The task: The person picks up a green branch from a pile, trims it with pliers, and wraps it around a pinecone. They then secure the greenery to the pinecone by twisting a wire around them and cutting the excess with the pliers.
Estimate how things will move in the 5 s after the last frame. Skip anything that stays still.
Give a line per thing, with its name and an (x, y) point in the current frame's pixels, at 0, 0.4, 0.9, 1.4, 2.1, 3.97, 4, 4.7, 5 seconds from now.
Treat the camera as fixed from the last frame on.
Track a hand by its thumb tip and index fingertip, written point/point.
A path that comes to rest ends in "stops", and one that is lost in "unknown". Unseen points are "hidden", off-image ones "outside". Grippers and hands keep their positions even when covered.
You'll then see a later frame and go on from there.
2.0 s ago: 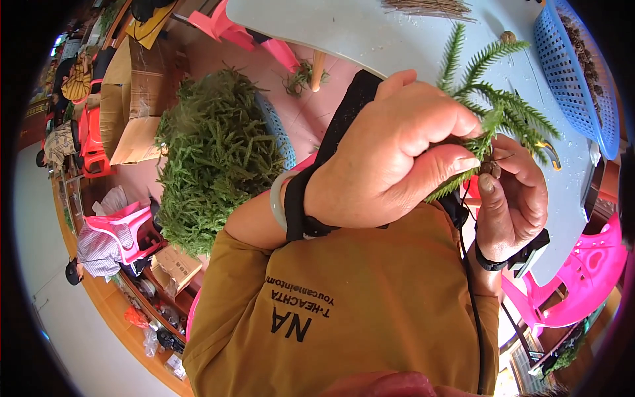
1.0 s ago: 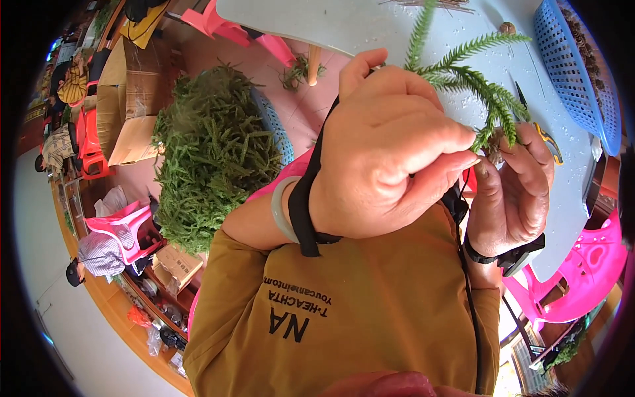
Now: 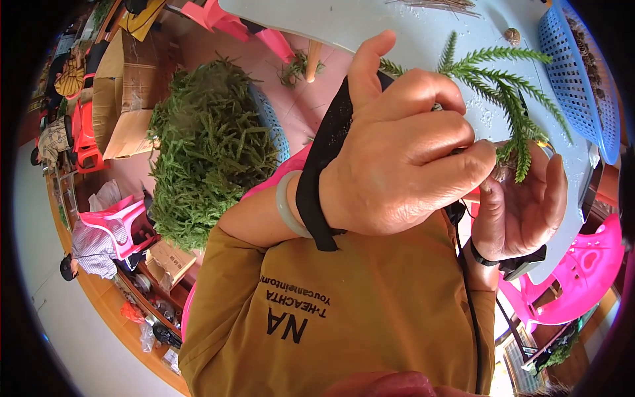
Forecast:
green sprig wreath with pinecone: (491, 101) (496, 108) (485, 119) (485, 123) (466, 133) (445, 86) (444, 83) (437, 71) (427, 61)
yellow and black needle-nose pliers: (543, 142) (543, 142) (543, 142) (543, 142) (543, 142) (543, 142) (543, 142) (564, 178) (491, 195)
left hand: (464, 158)/(471, 156) (466, 166)/(483, 155) (466, 168)/(468, 157) (458, 164)/(464, 162) (460, 174)/(445, 173) (441, 148)/(441, 151) (441, 147)/(441, 149) (441, 117)/(446, 115) (433, 114)/(433, 114)
right hand: (491, 181)/(526, 153) (477, 186)/(520, 142) (461, 196)/(507, 144) (471, 208)/(506, 151) (452, 197)/(489, 145) (521, 169)/(542, 152) (522, 170)/(542, 154) (554, 225)/(547, 186) (479, 251)/(500, 200)

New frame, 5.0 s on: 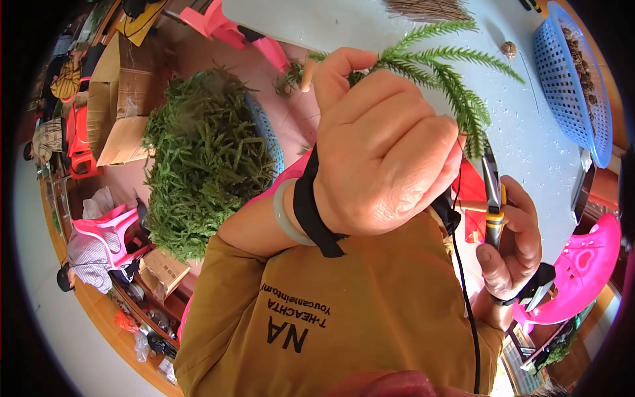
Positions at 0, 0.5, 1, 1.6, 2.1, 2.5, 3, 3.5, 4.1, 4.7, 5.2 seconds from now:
green sprig wreath with pinecone: (437, 79) (396, 51) (394, 46) (380, 36) (430, 58) (448, 62) (430, 175) (444, 159) (417, 158) (445, 113) (408, 177)
yellow and black needle-nose pliers: (494, 206) (494, 218) (476, 187) (463, 178) (495, 176) (502, 177) (501, 189) (508, 178) (501, 195) (500, 177) (492, 196)
left hand: (439, 130)/(442, 131) (425, 115)/(423, 105) (425, 113)/(422, 103) (412, 104)/(411, 87) (426, 96)/(436, 91) (444, 109)/(451, 90) (436, 146)/(444, 137) (455, 116)/(450, 78) (461, 145)/(459, 100) (464, 99)/(448, 45) (428, 147)/(446, 133)
right hand: (480, 258)/(498, 209) (461, 252)/(493, 213) (451, 237)/(478, 198) (440, 230)/(467, 193) (477, 237)/(496, 194) (488, 246)/(503, 197) (495, 243)/(509, 197) (509, 241)/(508, 196) (502, 252)/(506, 206) (500, 237)/(503, 194) (505, 248)/(502, 203)

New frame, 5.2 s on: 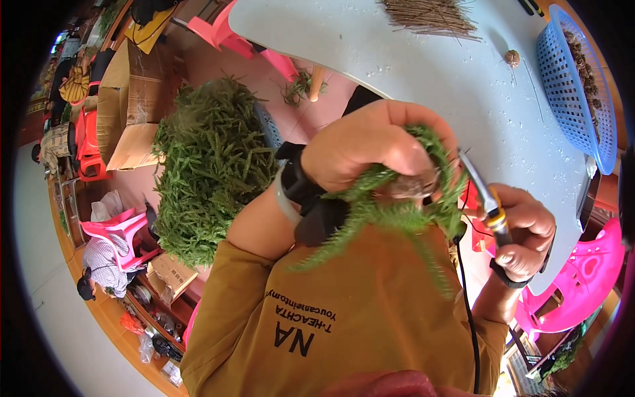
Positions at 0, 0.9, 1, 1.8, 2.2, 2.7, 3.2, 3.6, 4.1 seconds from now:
green sprig wreath with pinecone: (407, 194) (440, 110) (432, 111) (436, 110) (452, 118) (424, 180) (422, 150) (425, 149) (418, 96)
yellow and black needle-nose pliers: (492, 208) (494, 201) (492, 200) (493, 203) (490, 196) (491, 193) (483, 197) (476, 197) (467, 193)
left hand: (425, 164)/(445, 149) (421, 133)/(439, 121) (417, 137)/(442, 128) (434, 136)/(454, 133) (434, 141)/(452, 128) (438, 163)/(455, 148) (422, 141)/(445, 127) (417, 137)/(438, 117) (421, 129)/(442, 113)
right hand: (504, 260)/(502, 215) (485, 267)/(500, 227) (484, 267)/(496, 228) (508, 258)/(496, 222) (497, 252)/(494, 215) (483, 247)/(494, 210) (469, 254)/(485, 222) (461, 256)/(476, 219) (468, 252)/(467, 218)

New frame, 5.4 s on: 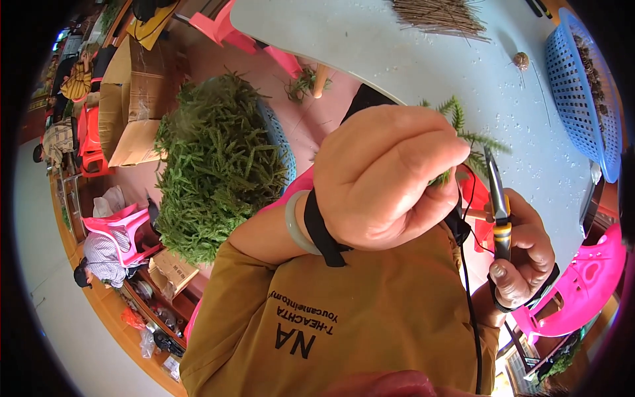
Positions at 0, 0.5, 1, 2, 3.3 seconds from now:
green sprig wreath with pinecone: (456, 134) (456, 132) (423, 195) (428, 138) (409, 99)
yellow and black needle-nose pliers: (501, 218) (493, 210) (494, 217) (500, 218) (478, 206)
left hand: (432, 153)/(459, 141) (430, 153)/(454, 141) (450, 183)/(461, 159) (422, 134)/(448, 113) (418, 133)/(449, 123)
right hand: (496, 277)/(500, 240) (486, 271)/(495, 233) (494, 262)/(500, 225) (484, 285)/(498, 245) (460, 278)/(479, 237)

